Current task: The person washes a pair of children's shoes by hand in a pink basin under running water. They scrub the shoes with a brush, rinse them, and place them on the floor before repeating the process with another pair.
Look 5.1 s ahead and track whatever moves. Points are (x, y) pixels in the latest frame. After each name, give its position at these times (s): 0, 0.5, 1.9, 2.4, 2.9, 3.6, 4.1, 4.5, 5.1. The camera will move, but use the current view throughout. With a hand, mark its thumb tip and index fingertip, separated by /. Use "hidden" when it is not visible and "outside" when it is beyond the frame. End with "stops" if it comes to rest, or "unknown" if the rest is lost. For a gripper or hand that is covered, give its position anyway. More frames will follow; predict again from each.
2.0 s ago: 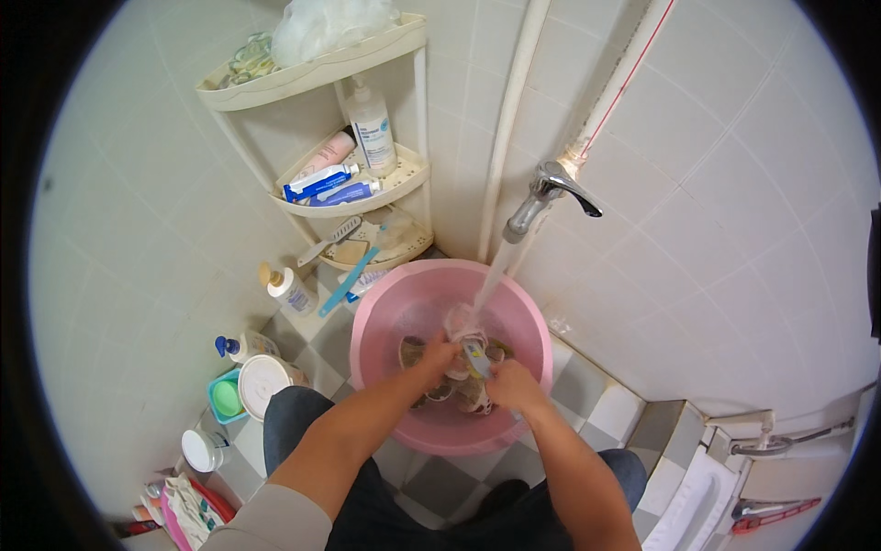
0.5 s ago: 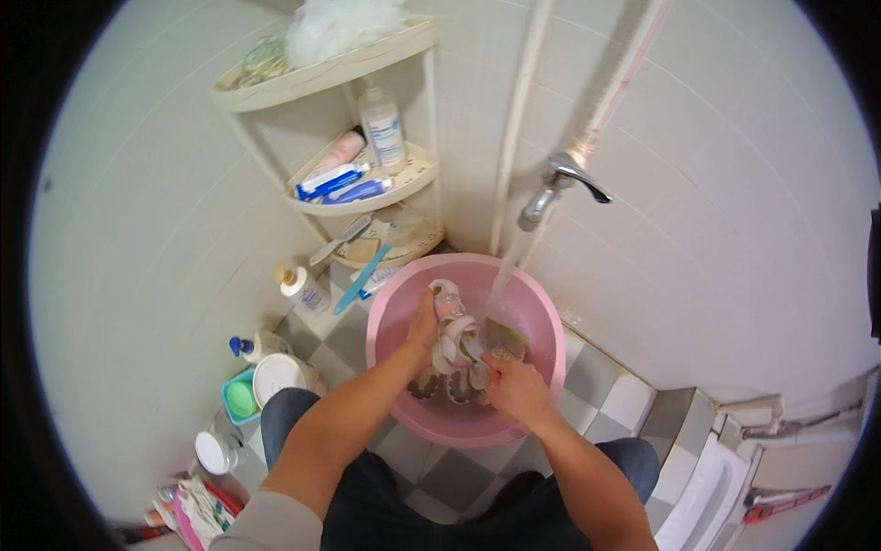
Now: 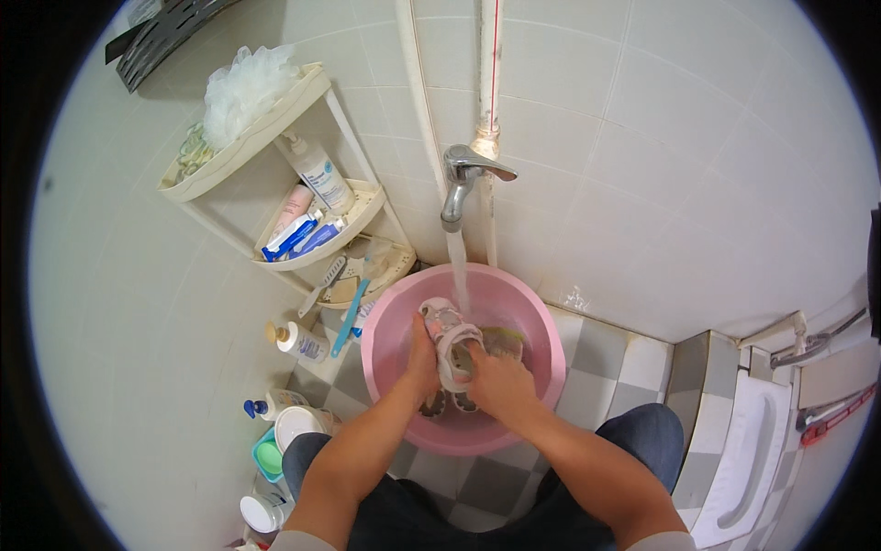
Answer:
pink and white child's sandal: (450, 339) (448, 337) hidden hidden (423, 333) (417, 316) (412, 310) (419, 317) (414, 333)
scrub brush with yellow bristles: (465, 358) (459, 358) (494, 356) (492, 345) (478, 366) (448, 354) (450, 357) (441, 356) (479, 355)
left hand: (414, 312)/(456, 314) (410, 306)/(449, 311) (467, 354)/(459, 333) (459, 357)/(447, 338) (402, 304)/(422, 311) (373, 305)/(422, 295) (370, 302)/(413, 287) (383, 299)/(429, 295) (398, 299)/(435, 304)
right hand: (477, 378)/(470, 353) (472, 372)/(461, 346) (531, 384)/(518, 367) (526, 382)/(515, 362) (509, 391)/(505, 380) (484, 402)/(473, 371) (492, 400)/(480, 369) (472, 402)/(464, 361) (531, 386)/(510, 352)

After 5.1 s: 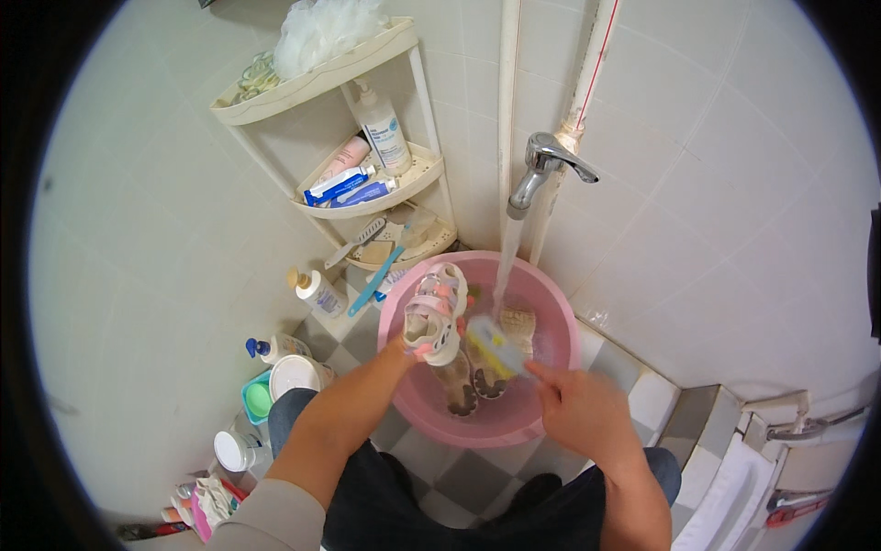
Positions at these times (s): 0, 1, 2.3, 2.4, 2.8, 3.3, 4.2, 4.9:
pink and white child's sandal: (435, 314) (374, 269) (346, 359) stops
pink and white child's sandal: (457, 384) (457, 384) (444, 393) (442, 388) (445, 362) (458, 321) (482, 337) (463, 341)
scrub brush with yellow bristles: (498, 350) (489, 340) (526, 367) (528, 361) (522, 349) (533, 351) (544, 342) (481, 368)
left hand: (426, 276)/(463, 290) (382, 272)/(371, 255) (470, 394)/(450, 378) (474, 391)/(446, 366) (444, 355)/(441, 338) (483, 321)/(472, 306) (479, 329)/(485, 325) (464, 333)/(470, 330)
right hand: (542, 394)/(530, 355) (512, 378)/(512, 364) (549, 398)/(549, 395) (553, 396)/(552, 390) (547, 381)/(545, 379) (556, 383)/(550, 375) (560, 374)/(562, 369) (499, 388)/(502, 386)

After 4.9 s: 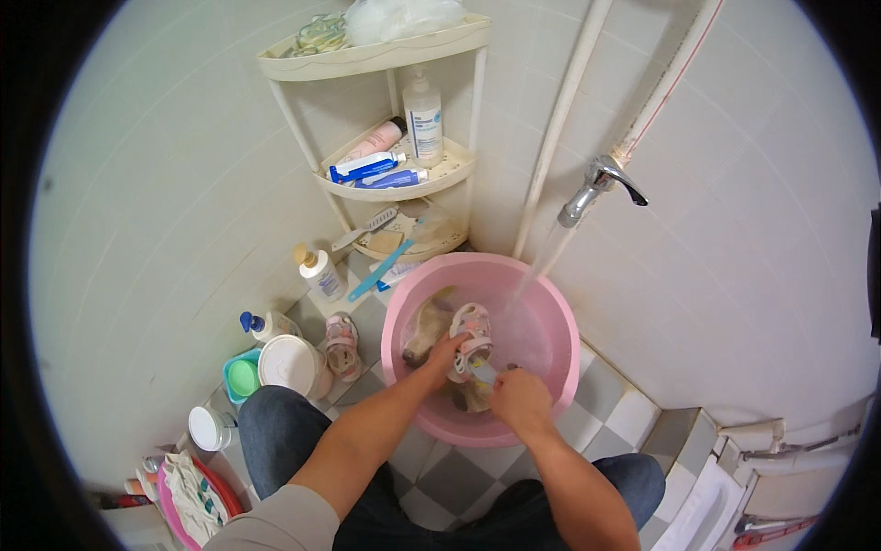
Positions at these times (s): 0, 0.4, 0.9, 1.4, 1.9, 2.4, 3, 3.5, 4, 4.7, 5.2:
pink and white child's sandal: (469, 340) (495, 350) (484, 340) (485, 330) (487, 349) (490, 358) (475, 343) (479, 346) (467, 311) (457, 324) (467, 331)
scrub brush with yellow bristles: (483, 369) (503, 367) hidden hidden hidden (499, 368) (485, 363) (492, 359) (493, 343) (475, 361) (479, 359)
left hand: (465, 333)/(470, 331) (488, 334)/(503, 344) (465, 318)/(476, 326) (467, 315)/(468, 321) (463, 327)/(488, 337) (468, 333)/(489, 343) (452, 317)/(481, 328) (459, 318)/(486, 329) (445, 293)/(468, 303) (433, 304)/(455, 310) (449, 308)/(475, 319)
right hand: (500, 390)/(502, 389) (504, 368)/(504, 365) (494, 370)/(489, 362) (500, 351)/(499, 342) (488, 376)/(500, 375) (498, 381)/(497, 376) (491, 383)/(496, 371) (506, 376)/(503, 365) (511, 373)/(509, 369) (491, 385)/(490, 382) (498, 384)/(496, 379)

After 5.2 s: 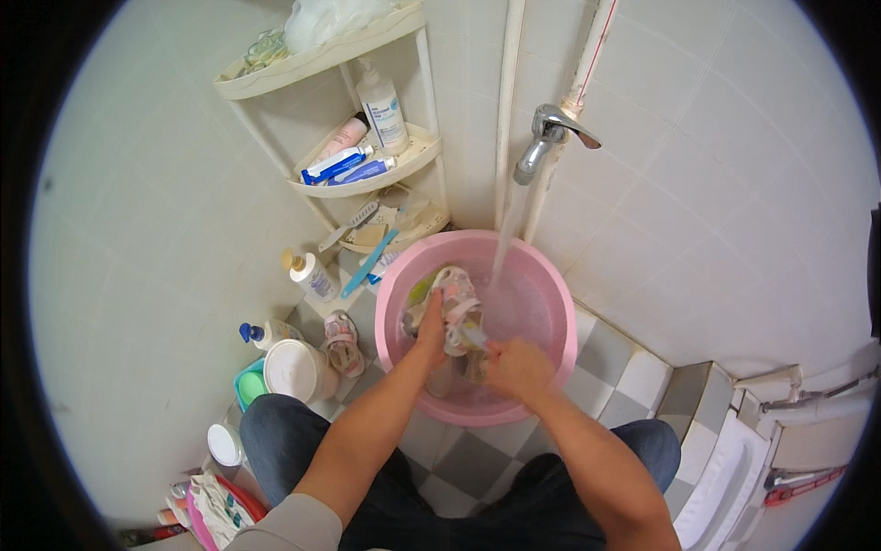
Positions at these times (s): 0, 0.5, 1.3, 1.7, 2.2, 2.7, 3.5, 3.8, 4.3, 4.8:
pink and white child's sandal: (458, 309) (467, 311) (458, 324) (445, 338) (442, 311) (450, 296) (435, 246) (307, 296) (283, 370) (278, 362)
scrub brush with yellow bristles: (475, 336) (485, 333) (517, 349) (524, 342) (486, 339) (463, 321) (469, 323) (461, 318) (460, 324) (508, 336)
left hand: (439, 289)/(468, 296) (441, 294)/(468, 298) (466, 338)/(461, 312) (463, 346)/(453, 321) (419, 295)/(452, 300) (429, 282)/(464, 290) (443, 275)/(439, 236) (295, 271)/(318, 272) (269, 366)/(273, 367) (310, 308)/(318, 303)
right hand: (496, 358)/(495, 354) (494, 343)/(497, 341) (542, 370)/(544, 372) (551, 368)/(550, 365) (516, 363)/(513, 357) (475, 344)/(468, 334) (496, 350)/(491, 339) (493, 348)/(487, 334) (494, 352)/(487, 338) (538, 357)/(534, 355)

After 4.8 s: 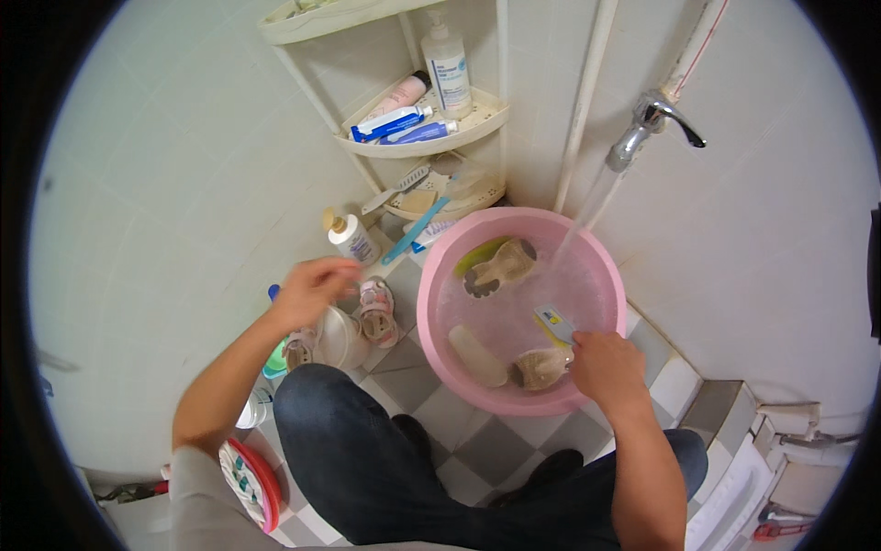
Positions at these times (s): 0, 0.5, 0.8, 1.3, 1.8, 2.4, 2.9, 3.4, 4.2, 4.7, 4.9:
scrub brush with yellow bristles: (556, 326) (570, 323) (542, 323) (525, 332) (524, 331) (536, 318) (528, 319) (518, 328) (536, 327) (495, 275) (478, 298)
white and lilac child's sneaker: (501, 267) (498, 283) (509, 294) (515, 298) (511, 299) (526, 304) (516, 293) (511, 289) (495, 311) (482, 322) (465, 320)
left hand: (349, 275)/(357, 271) (508, 293)/(489, 280) (483, 278)/(514, 287) (488, 280)/(519, 290) (485, 279)/(516, 291) (510, 291)/(525, 303) (493, 278)/(505, 283) (498, 273)/(511, 280) (496, 317)/(477, 309) (500, 318)/(498, 299) (471, 312)/(466, 291)
right hand: (584, 353)/(580, 349) (590, 358)/(588, 352) (558, 359)/(562, 354) (547, 355)/(547, 351) (539, 346)/(543, 345) (542, 326)/(541, 307) (543, 331)/(542, 326) (541, 344)/(530, 334) (543, 339)/(553, 329) (509, 302)/(508, 284) (493, 318)/(496, 298)

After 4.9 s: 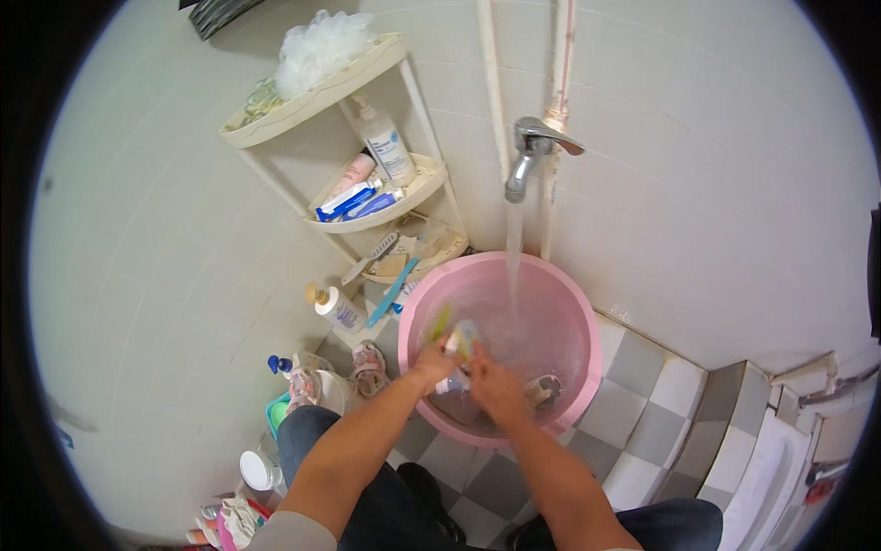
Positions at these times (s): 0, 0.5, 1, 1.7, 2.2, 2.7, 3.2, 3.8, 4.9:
scrub brush with yellow bristles: (464, 342) (513, 320) (461, 335) (471, 327) (478, 320) (499, 334) (496, 326) (507, 333) (537, 319)
white and lilac child's sneaker: (453, 364) (484, 358) (453, 358) (467, 350) (460, 358) (461, 341) (480, 336) (478, 336) (506, 346)
left hand: (462, 356)/(457, 338) (489, 355)/(490, 342) (449, 327)/(454, 336) (452, 332)/(478, 338) (452, 341)/(470, 345) (448, 339)/(464, 332) (457, 325)/(473, 322) (458, 321)/(467, 334) (489, 324)/(481, 317)
right hand: (480, 358)/(482, 339) (512, 337)/(516, 324) (470, 357)/(472, 350) (517, 343)/(517, 342) (491, 342)/(492, 329) (510, 353)/(512, 340) (505, 338)/(505, 326) (512, 354)/(512, 345) (522, 346)/(541, 321)

